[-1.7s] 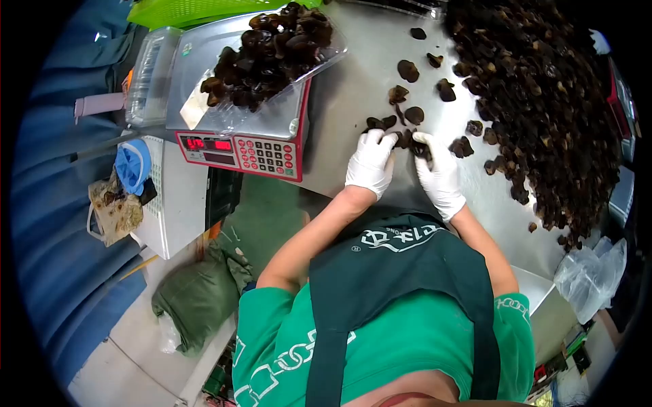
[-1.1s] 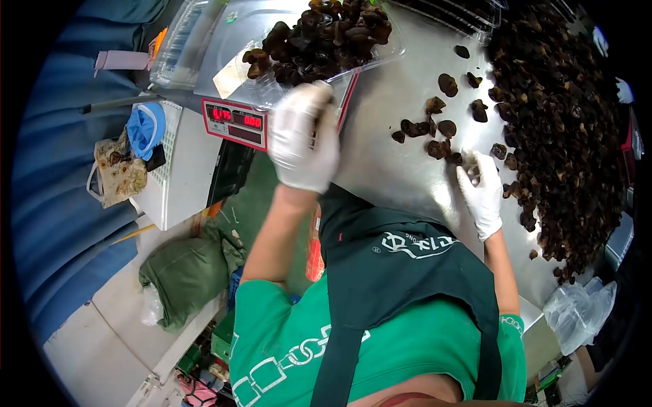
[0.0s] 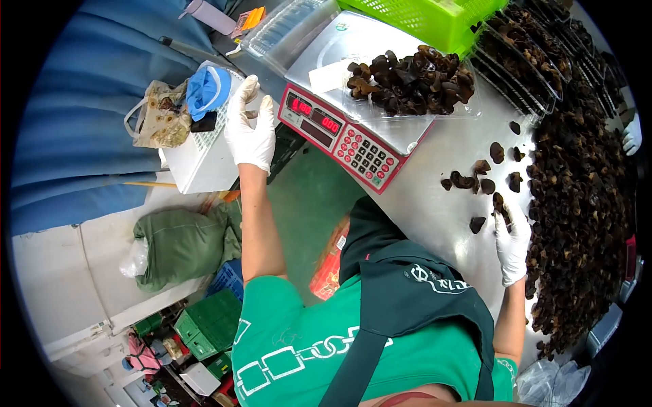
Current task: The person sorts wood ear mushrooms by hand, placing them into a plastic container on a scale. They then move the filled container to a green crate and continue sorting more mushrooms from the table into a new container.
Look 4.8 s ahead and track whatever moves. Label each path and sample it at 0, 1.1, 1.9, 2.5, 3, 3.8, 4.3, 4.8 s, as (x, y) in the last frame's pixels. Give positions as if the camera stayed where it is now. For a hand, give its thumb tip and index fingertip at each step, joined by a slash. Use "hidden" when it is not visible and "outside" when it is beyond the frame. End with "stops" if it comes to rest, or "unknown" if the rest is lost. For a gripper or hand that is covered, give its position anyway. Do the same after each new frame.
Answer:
clear plastic tray of mushrooms: (411, 86) (417, 80) outside outside outside stops
clear plastic tray: hidden hidden hidden hidden (300, 22) (324, 6) (371, 59) (371, 59)
left hand: (268, 99)/(251, 78) (345, 87)/(342, 80) outside outside (321, 0)/outside (310, 23)/(308, 23) (447, 196)/(467, 177) (489, 225)/(508, 209)
right hand: (498, 214)/(500, 199) (480, 91)/(480, 85) outside outside outside (539, 221)/(536, 212) (480, 256)/(496, 241) (489, 254)/(516, 241)

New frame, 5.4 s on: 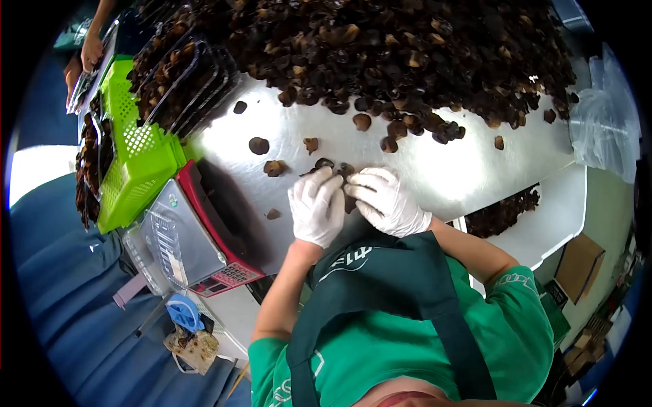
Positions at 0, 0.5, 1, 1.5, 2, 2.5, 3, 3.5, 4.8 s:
left hand: (336, 191)/(340, 178) (363, 174)/(371, 155) (360, 163)/(374, 143) (370, 156)/(379, 138) (366, 158)/(368, 131) (337, 113)/(340, 84) (336, 64)/(318, 19) (281, 123)/(288, 99) (360, 119)/(351, 85)
right hand: (360, 202)/(352, 188) (442, 147)/(448, 119) (394, 168)/(390, 143) (383, 171)/(382, 149) (395, 132)/(389, 110) (372, 108)/(357, 79) (368, 49)/(364, 16) (344, 139)/(339, 122) (491, 151)/(477, 125)

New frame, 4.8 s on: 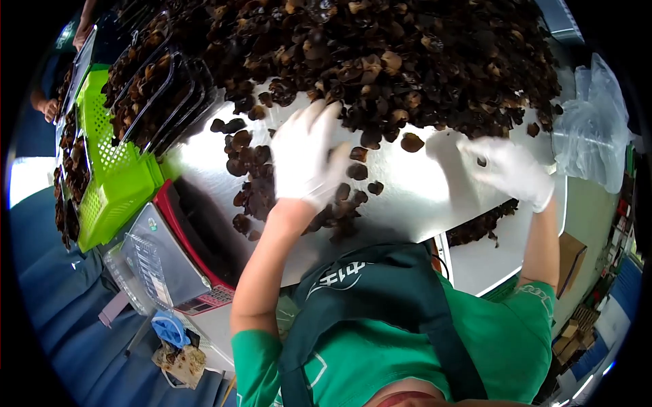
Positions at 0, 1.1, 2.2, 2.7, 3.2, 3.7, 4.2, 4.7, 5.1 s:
left hand: (344, 143)/(336, 108) (280, 153)/(274, 130) (285, 84)/(279, 41) (259, 163)/(268, 144) (294, 152)/(286, 117) (301, 230)/(285, 215) (321, 221)/(289, 193) (318, 253)/(289, 236) (327, 251)/(272, 235)
right hand: (476, 171)/(462, 145) (416, 64)/(422, 60) (338, 42)/(335, 21) (291, 169)/(282, 135) (308, 155)/(310, 117) (306, 223)/(296, 190) (310, 224)/(298, 184) (322, 246)/(304, 228) (353, 244)/(347, 214)

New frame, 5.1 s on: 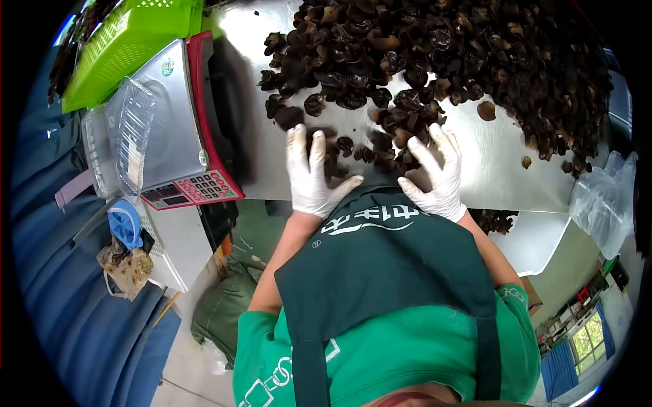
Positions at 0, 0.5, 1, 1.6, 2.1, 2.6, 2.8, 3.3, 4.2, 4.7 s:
left hand: (359, 177)/(318, 129) (383, 180)/(367, 128) (369, 150)/(366, 126) (344, 123)/(339, 112) (345, 130)/(349, 114) (375, 51)/(380, 33) (345, 112)/(354, 100) (340, 143)/(348, 130) (321, 99)/(323, 81) (306, 75)/(303, 55)
right hand: (399, 178)/(411, 142) (446, 149)/(451, 122) (415, 150)/(396, 137) (436, 110)/(419, 109) (393, 83)/(387, 72) (438, 96)/(435, 85) (492, 171)/(484, 153) (354, 92)/(351, 76) (375, 35)/(368, 21) (490, 152)/(469, 136)

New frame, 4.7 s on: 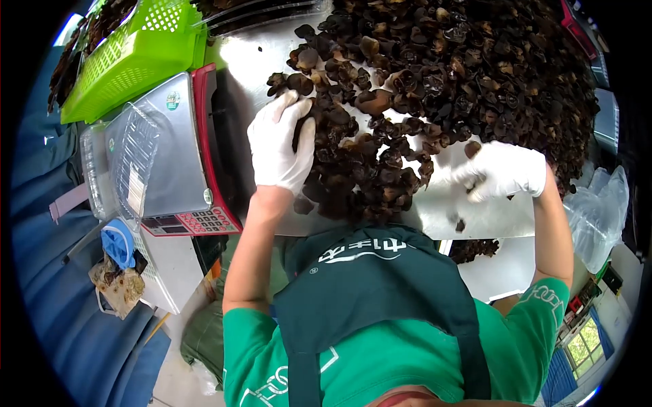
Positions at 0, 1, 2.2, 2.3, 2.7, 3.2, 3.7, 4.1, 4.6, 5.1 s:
handful of wood ear mushrooms: hidden hidden hidden hidden hidden hidden (357, 178) (362, 175) (374, 171) (369, 173)
left hand: (308, 122)/(307, 103) (330, 133)/(326, 99) (316, 203)/(282, 171) (342, 218)/(333, 185) (344, 218)/(327, 186) (354, 174)/(348, 122) (347, 215)/(327, 184) (362, 211)/(348, 146) (360, 219)/(342, 162) (370, 196)/(369, 146)
right hand: (475, 192)/(457, 177) (464, 194)/(459, 179) (325, 189)/(307, 167) (345, 191)/(333, 172) (386, 204)/(386, 163) (357, 177)/(357, 139) (376, 219)/(379, 181) (361, 204)/(387, 146) (398, 215)/(429, 164) (360, 200)/(370, 150)

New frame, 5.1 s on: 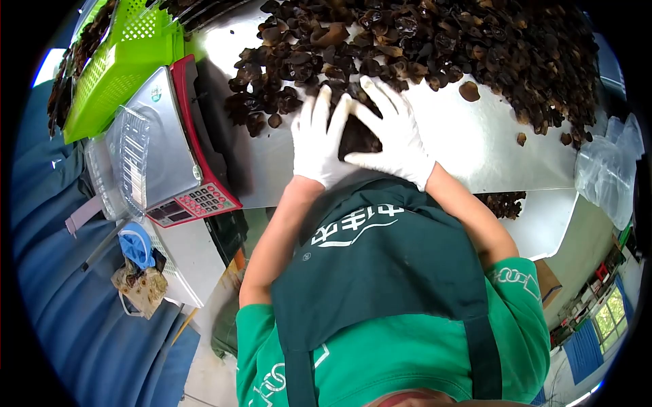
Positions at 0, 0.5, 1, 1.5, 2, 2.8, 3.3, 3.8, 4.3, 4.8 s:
clear plastic tray: (132, 160) (132, 160) (132, 160) (132, 160) (132, 160) (132, 160) (132, 160) (143, 146) (148, 140) (154, 131)
handful of wood ear mushrooms: (357, 127) (366, 148) (312, 103) (133, 163) (142, 142) (146, 137) (146, 137) (148, 137) (150, 135) (152, 130)
large brown wood ear mushroom: hidden hidden (346, 154) (346, 154) (346, 154) (344, 150) (272, 157) (200, 169) (145, 182) (145, 182)
left hand: (363, 152)/(349, 98) (362, 157)/(363, 123) (306, 126)/(267, 77) (141, 169)/(112, 158) (159, 172)/(109, 166) (340, 165)/(346, 153) (208, 190)/(196, 180) (146, 199)/(118, 177) (150, 203)/(119, 195) (144, 254)/(126, 255)
right hand: (351, 157)/(351, 102) (359, 172)/(361, 131) (301, 133)/(278, 80) (128, 183)/(116, 164) (127, 144)/(110, 129) (332, 111)/(308, 99) (289, 106)/(261, 108) (135, 104)/(116, 117) (122, 104)/(107, 115) (168, 16)/(153, 20)

